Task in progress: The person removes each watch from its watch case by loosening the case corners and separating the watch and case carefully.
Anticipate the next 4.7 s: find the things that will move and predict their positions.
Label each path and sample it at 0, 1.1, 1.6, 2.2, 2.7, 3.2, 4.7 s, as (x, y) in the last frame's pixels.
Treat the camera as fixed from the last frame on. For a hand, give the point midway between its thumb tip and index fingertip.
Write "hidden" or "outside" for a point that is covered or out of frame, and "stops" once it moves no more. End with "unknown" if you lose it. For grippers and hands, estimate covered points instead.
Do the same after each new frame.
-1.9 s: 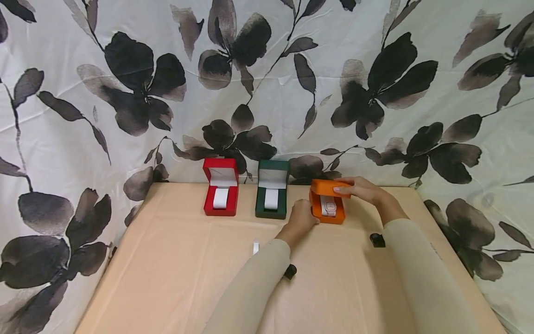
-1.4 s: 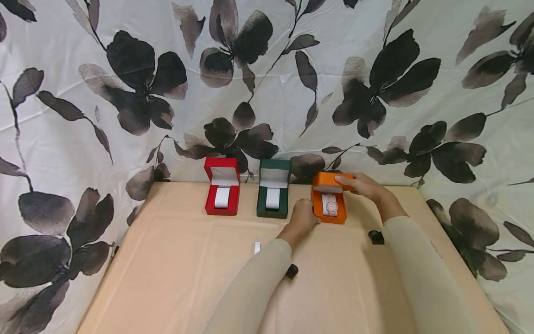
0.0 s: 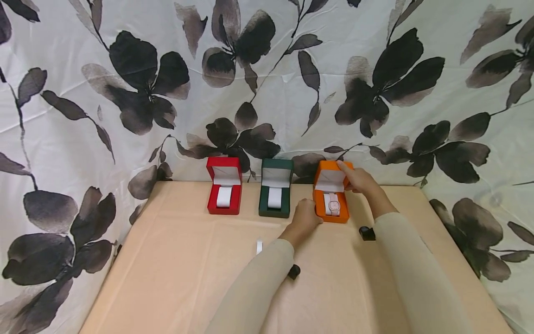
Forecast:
left hand: (327, 217) (330, 207) (332, 201) (338, 201) (339, 207) (338, 208) (335, 212)
right hand: (348, 172) (359, 184) (356, 195) (348, 202) (349, 209) stops

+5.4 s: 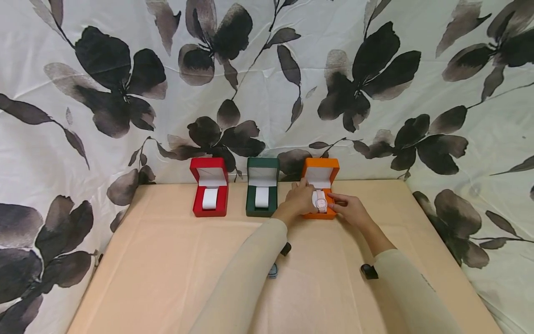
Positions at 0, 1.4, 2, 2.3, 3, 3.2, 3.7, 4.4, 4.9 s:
pink watch: (321, 202) (322, 202) (323, 201) (325, 199) (323, 196) (320, 194) (309, 190) (297, 193) (291, 198)
white watch cushion: (318, 200) (318, 198) (319, 196) (320, 194) (318, 191) (314, 189) (303, 186) (292, 189) (285, 193)
left hand: (323, 202) (325, 200) (325, 198) (327, 197) (323, 193) (320, 190) (310, 188) (296, 189) (289, 193)
right hand: (335, 200) (336, 200) (336, 200) (337, 200) (338, 195) (338, 192) (328, 189) (307, 192) (300, 197)

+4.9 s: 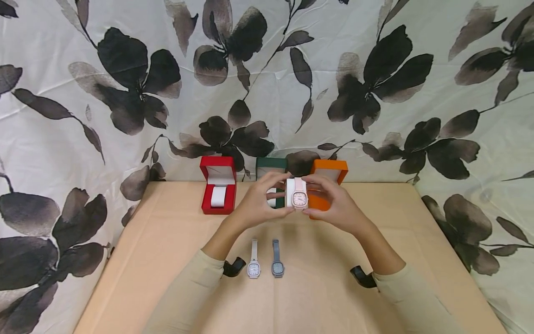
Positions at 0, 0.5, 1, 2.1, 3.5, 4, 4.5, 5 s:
pink watch: (300, 198) (290, 202) (286, 204) (287, 207) stops
white watch cushion: (294, 192) (285, 196) (281, 198) stops
left hand: (299, 193) (289, 197) (285, 198) stops
right hand: (309, 196) (300, 200) (295, 201) (289, 205) (290, 205) (291, 201) (292, 204) (291, 206)

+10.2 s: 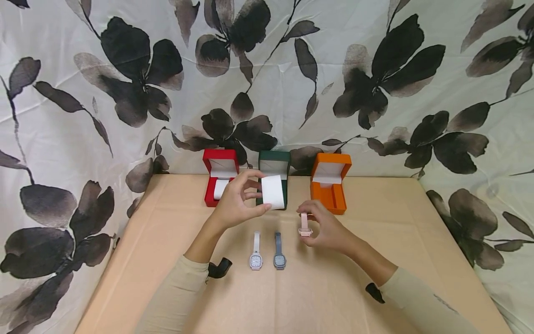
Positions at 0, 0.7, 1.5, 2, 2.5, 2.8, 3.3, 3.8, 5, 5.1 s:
pink watch: (305, 228) (299, 247) (300, 254) (301, 257) (302, 260) stops
white watch cushion: (272, 192) (269, 197) (271, 197) (272, 195) (273, 195) (272, 195) (274, 195) (278, 196) (298, 198) (300, 198)
left hand: (274, 191) (271, 196) (272, 196) (273, 195) (274, 195) (274, 195) (276, 195) (281, 195) (301, 198) (302, 198)
right hand: (305, 226) (301, 244) (300, 252) (302, 256) (302, 259) (301, 259) (303, 247) (313, 232) (350, 208) (350, 207)

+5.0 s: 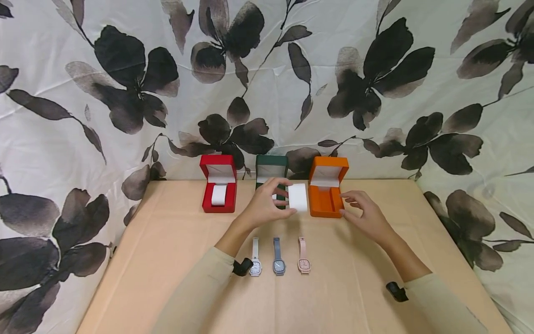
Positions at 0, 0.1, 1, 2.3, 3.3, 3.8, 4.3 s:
white watch cushion: (298, 198) (300, 198) (315, 194) (328, 193) stops
left hand: (300, 198) (302, 198) (319, 193) (332, 192) (334, 193) (333, 197) (333, 198)

